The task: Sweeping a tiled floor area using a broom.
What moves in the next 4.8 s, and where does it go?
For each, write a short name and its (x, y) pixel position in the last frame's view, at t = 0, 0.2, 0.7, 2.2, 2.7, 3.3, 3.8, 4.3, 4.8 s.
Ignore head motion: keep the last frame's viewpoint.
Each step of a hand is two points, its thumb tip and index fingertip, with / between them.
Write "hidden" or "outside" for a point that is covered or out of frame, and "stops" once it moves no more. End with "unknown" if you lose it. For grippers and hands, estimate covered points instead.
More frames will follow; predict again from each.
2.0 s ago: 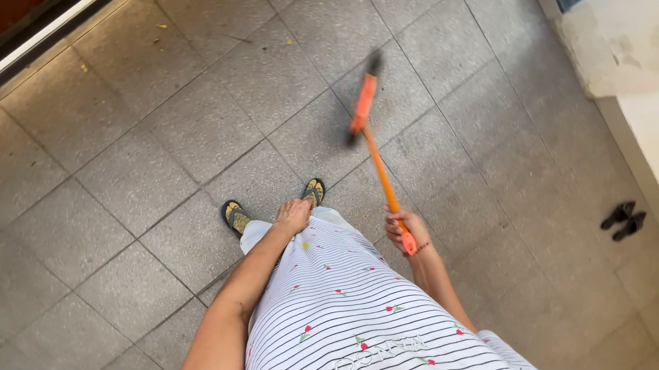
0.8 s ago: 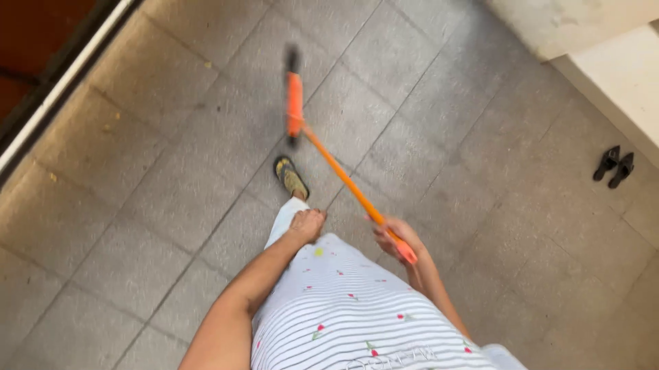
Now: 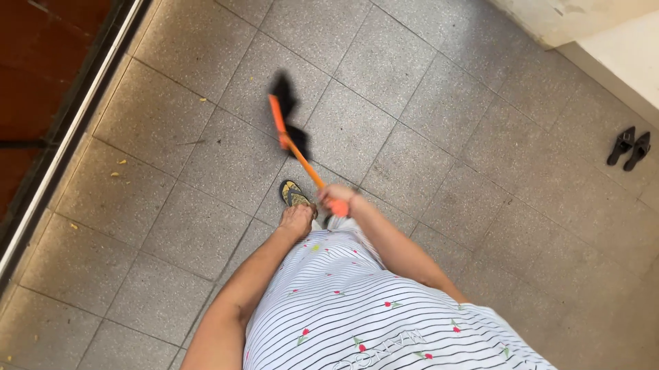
orange broom with black bristles: (304, 162) (318, 146) (478, 123) (495, 56) outside outside outside outside outside
left hand: (306, 219)/(311, 215) (315, 206)/(318, 204) (371, 177)/(372, 174) (398, 101)/(401, 99) (416, 75)/(417, 75) (438, 35)/(438, 36) (437, 25)/(436, 28) outside outside
right hand: (321, 196)/(319, 195) (365, 181)/(352, 180) (484, 159)/(479, 155) (484, 72)/(486, 74) (470, 25)/(453, 29) (476, 13)/(478, 12) outside outside outside

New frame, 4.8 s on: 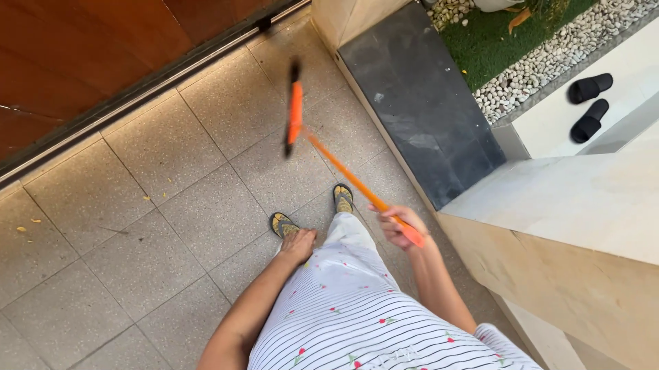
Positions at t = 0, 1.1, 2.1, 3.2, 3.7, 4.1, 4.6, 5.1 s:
orange broom with black bristles: (344, 171) (401, 139) (369, 129) (309, 134) (325, 121) (190, 159) (253, 73) (144, 138)
left hand: (312, 240)/(313, 238) (371, 207)/(373, 204) (369, 200)/(368, 197) (346, 195)/(346, 193) (293, 204)/(291, 196) (264, 208)/(260, 203) (237, 193)/(235, 190) (221, 177)/(218, 177)
right hand: (385, 213)/(370, 208) (461, 180)/(443, 176) (387, 170)/(387, 170) (362, 133)/(350, 141) (332, 144)/(335, 142) (231, 154)/(229, 160) (265, 67)/(265, 70) (167, 149)/(172, 142)

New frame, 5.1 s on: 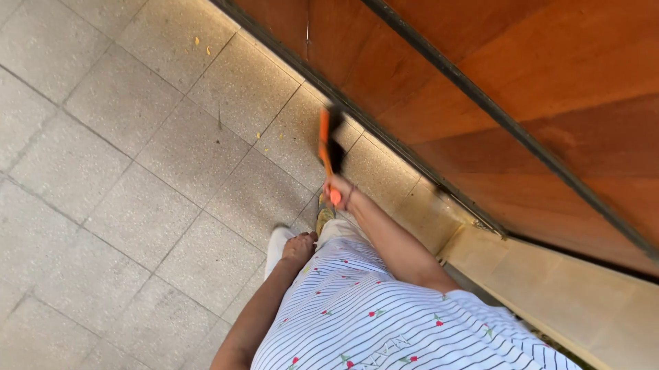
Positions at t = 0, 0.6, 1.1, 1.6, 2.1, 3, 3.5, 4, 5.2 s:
orange broom with black bristles: (328, 166) (386, 207) (268, 124) (273, 134) (249, 81) (228, 204) (275, 104) (283, 125) (283, 126)
left hand: (316, 245)/(314, 240) (309, 210)/(311, 204) (258, 204)/(258, 198) (255, 194)/(258, 189) (259, 185)/(258, 181) (306, 178)/(306, 166) (327, 179)/(321, 179) (340, 192)/(335, 191) (341, 197)/(335, 196)
right hand: (325, 188)/(333, 190) (394, 235)/(396, 236) (271, 128)/(280, 134) (303, 170)/(294, 168) (267, 85)/(266, 85) (260, 176)/(259, 186) (281, 97)/(283, 104) (319, 142)/(321, 141) (328, 143)/(325, 142)

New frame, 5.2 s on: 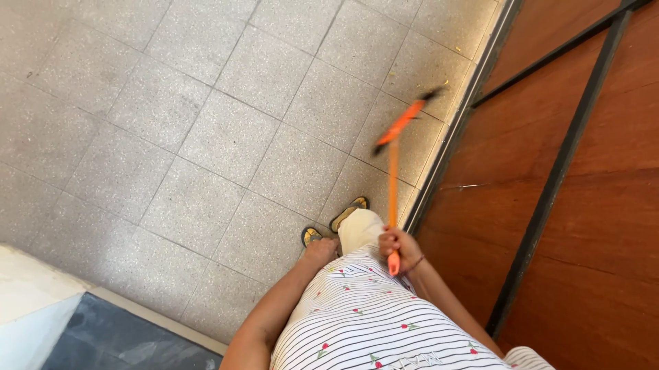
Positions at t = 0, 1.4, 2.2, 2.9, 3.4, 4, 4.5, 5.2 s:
orange broom with black bristles: (393, 185) (415, 67) (454, 37) outside outside outside outside outside
left hand: (336, 252)/(334, 246) (383, 157)/(381, 154) (348, 86)/(350, 84) (361, 57)/(359, 59) (376, 43)/(374, 46) (403, 26)/(402, 27) outside outside
right hand: (388, 229)/(388, 226) (422, 108)/(420, 111) (471, 51)/(460, 53) outside outside outside outside outside

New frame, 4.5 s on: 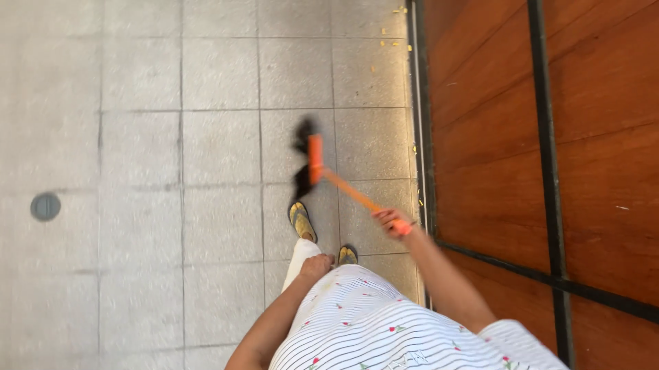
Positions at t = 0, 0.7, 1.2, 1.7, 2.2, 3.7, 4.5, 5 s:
orange broom with black bristles: (351, 191) (388, 206) (409, 325) (395, 275) (388, 199) (386, 4) (384, 3) outside
left hand: (333, 268)/(331, 263) (314, 223)/(317, 222) (311, 216)/(314, 217) (314, 183)/(318, 181) (311, 154)/(315, 152) (310, 5)/(315, 6) outside outside
right hand: (378, 211)/(374, 214) (388, 253)/(381, 248) (421, 343)/(424, 341) (381, 257)/(379, 260) (361, 193)/(358, 192) (361, 9)/(355, 4) (350, 14)/(343, 2) outside

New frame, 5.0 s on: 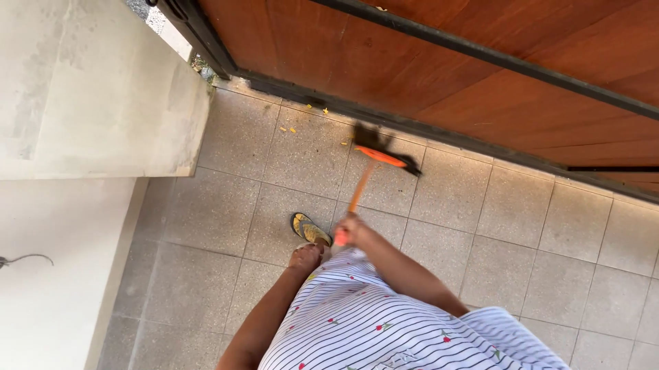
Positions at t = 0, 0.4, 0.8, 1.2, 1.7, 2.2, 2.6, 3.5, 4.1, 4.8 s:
orange broom with black bristles: (360, 187) (329, 162) (436, 215) (444, 225) (354, 181) (501, 226) (443, 190) (441, 213) (352, 180) (257, 144)
left hand: (322, 257)/(320, 250) (334, 250)/(333, 246) (352, 248)/(351, 244) (353, 259)/(352, 254) (357, 259)/(357, 254) (363, 260)/(361, 256) (349, 272)/(348, 266) (327, 258)/(328, 252) (298, 247)/(300, 244) (267, 248)/(270, 241)
right hand: (344, 207)/(343, 212) (354, 203)/(351, 215) (447, 273)/(438, 276) (429, 249)/(431, 248) (387, 229)/(383, 226) (503, 249)/(494, 252) (415, 210)/(414, 211) (417, 248)/(416, 247) (361, 235)/(354, 236) (267, 182)/(266, 189)

